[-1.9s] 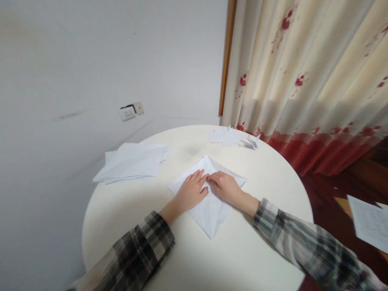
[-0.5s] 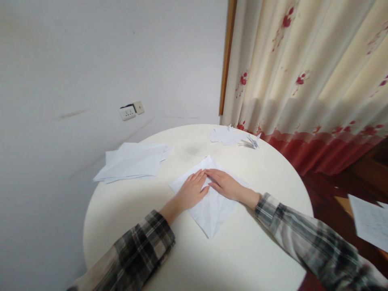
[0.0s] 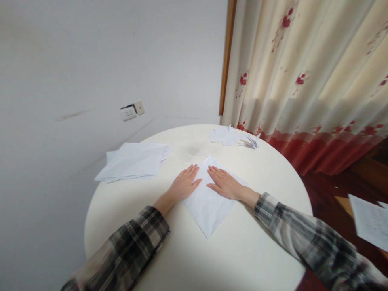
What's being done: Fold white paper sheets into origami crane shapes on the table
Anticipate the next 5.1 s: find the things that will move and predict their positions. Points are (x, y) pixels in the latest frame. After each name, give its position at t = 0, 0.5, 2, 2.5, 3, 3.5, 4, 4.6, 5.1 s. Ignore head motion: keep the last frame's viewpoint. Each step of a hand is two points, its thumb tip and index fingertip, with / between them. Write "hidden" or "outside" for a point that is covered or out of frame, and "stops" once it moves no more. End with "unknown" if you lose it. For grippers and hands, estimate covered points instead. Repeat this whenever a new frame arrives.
creased white square paper sheet: (208, 192) (208, 191) (205, 188) (206, 187) (206, 187) (210, 179) stops

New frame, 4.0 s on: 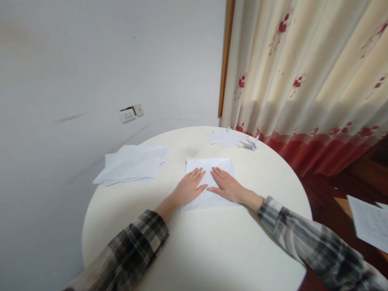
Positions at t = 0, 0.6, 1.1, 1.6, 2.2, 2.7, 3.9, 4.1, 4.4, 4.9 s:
creased white square paper sheet: (210, 183) (210, 183) (210, 184) (209, 187) (209, 188) (210, 186) (212, 188) stops
left hand: (206, 186)/(206, 173) (206, 185)/(199, 171) (205, 182)/(200, 170) (203, 181)/(208, 176) (202, 184)/(198, 170) (199, 179)/(195, 176) (203, 184)/(200, 173) (199, 180)/(199, 174) (198, 180)/(196, 170) (198, 180)/(193, 168)
right hand: (209, 190)/(210, 173) (213, 180)/(224, 166) (214, 181)/(221, 166) (214, 179)/(210, 171) (215, 184)/(218, 168) (219, 177)/(220, 163) (220, 174)/(230, 162) (220, 175)/(228, 162) (221, 175)/(223, 162) (220, 176)/(229, 163)

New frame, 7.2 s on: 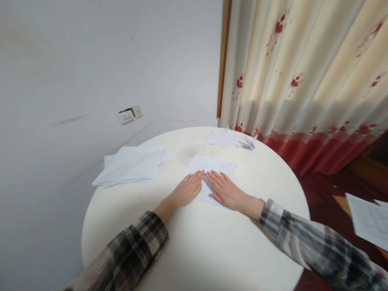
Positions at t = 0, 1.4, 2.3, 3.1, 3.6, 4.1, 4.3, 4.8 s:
creased white square paper sheet: (211, 179) (210, 177) (210, 181) (193, 154) (165, 160) (134, 167) (121, 170) (121, 170)
left hand: (200, 185)/(206, 176) (197, 180)/(201, 172) (205, 206)/(206, 179) (171, 164)/(172, 171) unknown
right hand: (210, 197)/(205, 177) (208, 203)/(206, 181) (226, 173)/(233, 163) (239, 159)/(243, 152) (235, 162)/(238, 157) (234, 163)/(236, 157) (233, 164)/(236, 157) (244, 156)/(247, 146)

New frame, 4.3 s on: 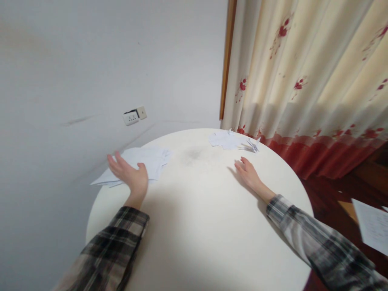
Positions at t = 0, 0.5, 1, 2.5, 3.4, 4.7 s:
white origami crane: (253, 146) (253, 146) (252, 143) (212, 168) (208, 164) (216, 193)
left hand: (142, 163)/(118, 154) (175, 171)/(173, 164) (184, 175)/(185, 169) (214, 178)/(209, 170) (209, 171)/(208, 174) (197, 168)/(200, 172)
right hand: (236, 164)/(240, 158) (248, 156)/(250, 147) (247, 155)/(251, 149) (217, 171)/(220, 172) (211, 175)/(211, 174) (217, 199)/(212, 195)

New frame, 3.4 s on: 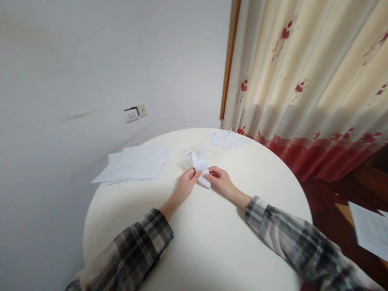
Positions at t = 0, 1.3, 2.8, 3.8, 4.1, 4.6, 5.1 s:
white origami crane: (201, 166) (207, 193) (202, 183) (204, 183) (207, 180) (207, 180) (203, 181)
left hand: (203, 172)/(202, 175) (192, 168)/(194, 173) (204, 175)/(204, 184) (205, 177)/(206, 180) (204, 175)/(205, 177) (206, 178)/(203, 173) (201, 175)/(203, 170)
right hand: (205, 176)/(205, 175) (210, 199)/(205, 195) (204, 178)/(211, 194) (206, 180)/(208, 183) (209, 176)/(210, 179) (210, 175)/(213, 173) (207, 176)/(205, 174)

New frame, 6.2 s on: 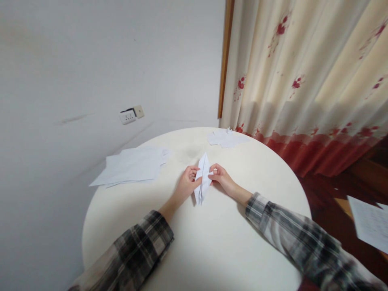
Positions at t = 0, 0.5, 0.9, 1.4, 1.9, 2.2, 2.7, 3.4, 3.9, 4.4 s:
white origami crane: (202, 179) (202, 175) (203, 176) (202, 176) (198, 175) (195, 177) (198, 180) (204, 168) stops
left hand: (203, 178)/(199, 170) (196, 171)/(197, 168) (201, 172)/(197, 169) (200, 170)/(197, 168) (193, 169)/(194, 171) (193, 171)/(194, 174) (197, 176)/(199, 173) (204, 176)/(201, 169) (197, 171)/(201, 169) (200, 174)/(202, 168)
right hand: (207, 177)/(212, 172) (209, 175)/(213, 170) (209, 176)/(214, 170) (207, 174)/(209, 172) (207, 173)/(208, 170) (204, 179)/(203, 178) (204, 182)/(202, 179) (205, 174)/(206, 174) (206, 173)/(207, 178) (206, 174)/(206, 178)

